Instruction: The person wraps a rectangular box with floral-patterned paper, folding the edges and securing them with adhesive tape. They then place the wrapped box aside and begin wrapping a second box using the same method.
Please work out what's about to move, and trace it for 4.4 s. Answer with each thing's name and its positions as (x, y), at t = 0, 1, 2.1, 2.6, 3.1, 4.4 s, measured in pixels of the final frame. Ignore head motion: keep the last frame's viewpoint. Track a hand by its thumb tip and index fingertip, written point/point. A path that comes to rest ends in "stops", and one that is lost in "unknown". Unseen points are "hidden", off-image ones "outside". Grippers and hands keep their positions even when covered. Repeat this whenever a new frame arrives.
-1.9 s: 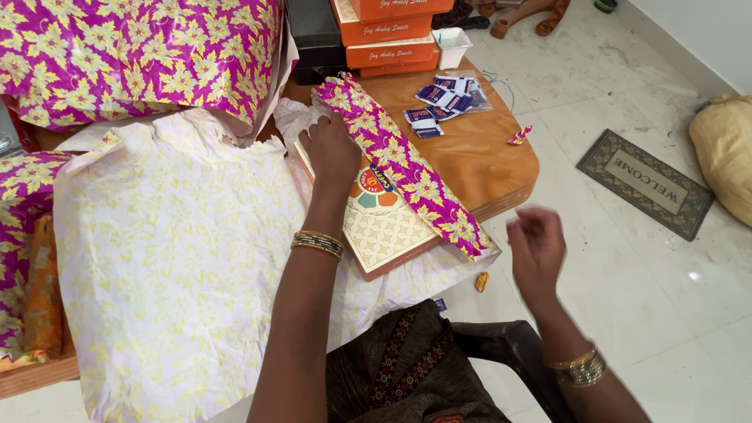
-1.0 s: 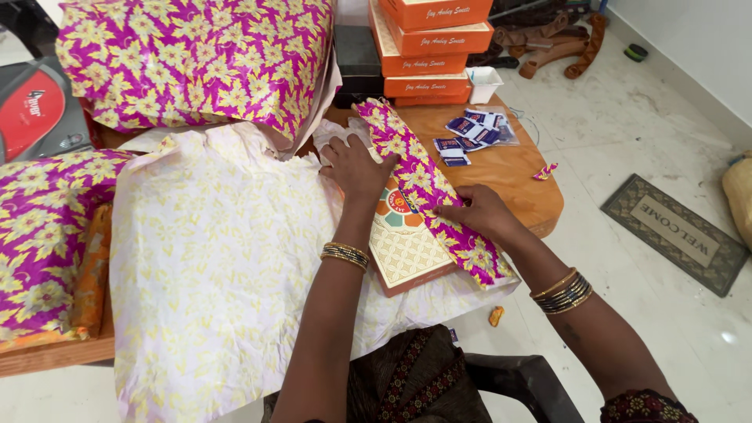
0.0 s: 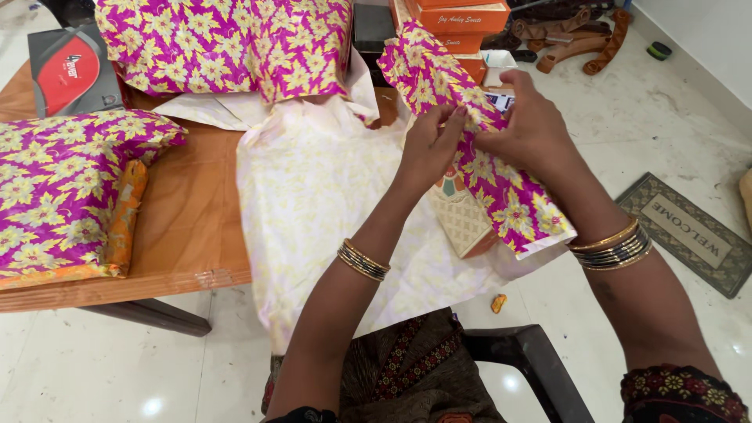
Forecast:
magenta floral wrapping paper sheet: (370, 200) (366, 200) (374, 200) (360, 203) (373, 198) (382, 217)
left hand: (461, 111)/(459, 113) (385, 150)/(404, 141) (338, 130)/(341, 102) (315, 114)/(326, 131) (337, 157)/(339, 161) (339, 172)/(318, 172)
right hand: (480, 141)/(507, 80) (408, 172)/(427, 123) (405, 182)/(421, 129) (376, 209)/(379, 158) (352, 213)/(349, 179) (420, 176)/(416, 185)

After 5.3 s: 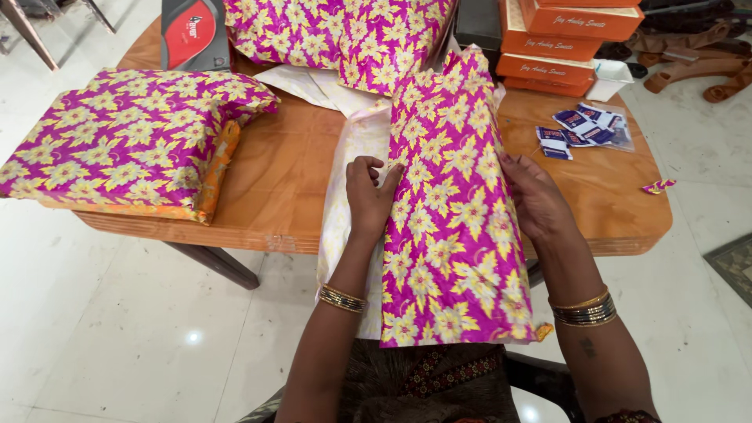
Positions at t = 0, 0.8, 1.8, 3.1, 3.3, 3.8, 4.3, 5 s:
magenta floral wrapping paper sheet: (437, 206) (382, 213) (348, 221) (381, 125) (384, 174) (394, 178) (395, 177) (424, 169)
left hand: (400, 168)/(382, 165) (354, 151)/(360, 147) (292, 219)/(307, 203) (413, 207)/(383, 157) (387, 222)/(384, 192) (378, 247)/(374, 226) (377, 216)/(369, 188) (410, 223)/(401, 194)
right hand: (506, 156)/(502, 163) (401, 171)/(398, 157) (390, 188)/(396, 174) (416, 190)/(411, 102) (388, 225)/(361, 163) (395, 229)/(377, 190) (378, 187)/(366, 174) (387, 183)/(381, 179)

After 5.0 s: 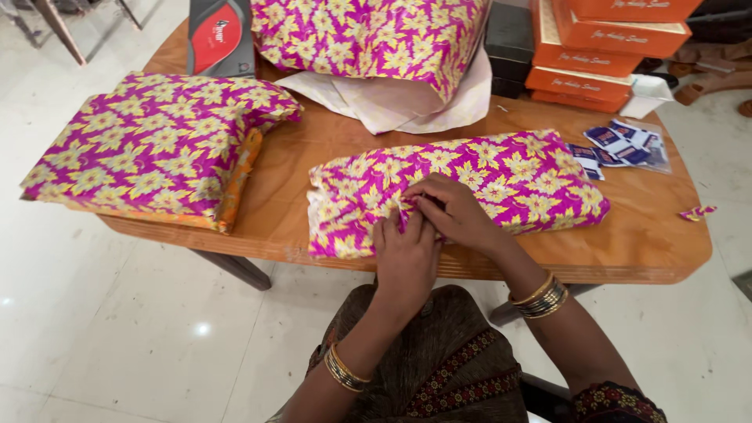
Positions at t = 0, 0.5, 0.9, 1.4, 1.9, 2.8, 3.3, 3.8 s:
magenta floral wrapping paper sheet: (456, 188) (465, 193) (457, 196) (441, 194) (438, 199) (458, 195) (452, 199) (446, 202)
left hand: (438, 242)/(431, 213) (454, 247)/(446, 215) (458, 248)/(447, 218) (471, 250)/(454, 200) (474, 245)/(458, 196) (450, 247)/(440, 205) (349, 234)/(333, 230) (352, 251)/(342, 251)
right hand: (416, 200)/(410, 196) (429, 196)/(424, 192) (545, 160)/(552, 147) (526, 172)/(540, 152) (561, 160)/(549, 155) (449, 171)/(444, 170) (416, 188)/(411, 190) (416, 190)/(410, 190)

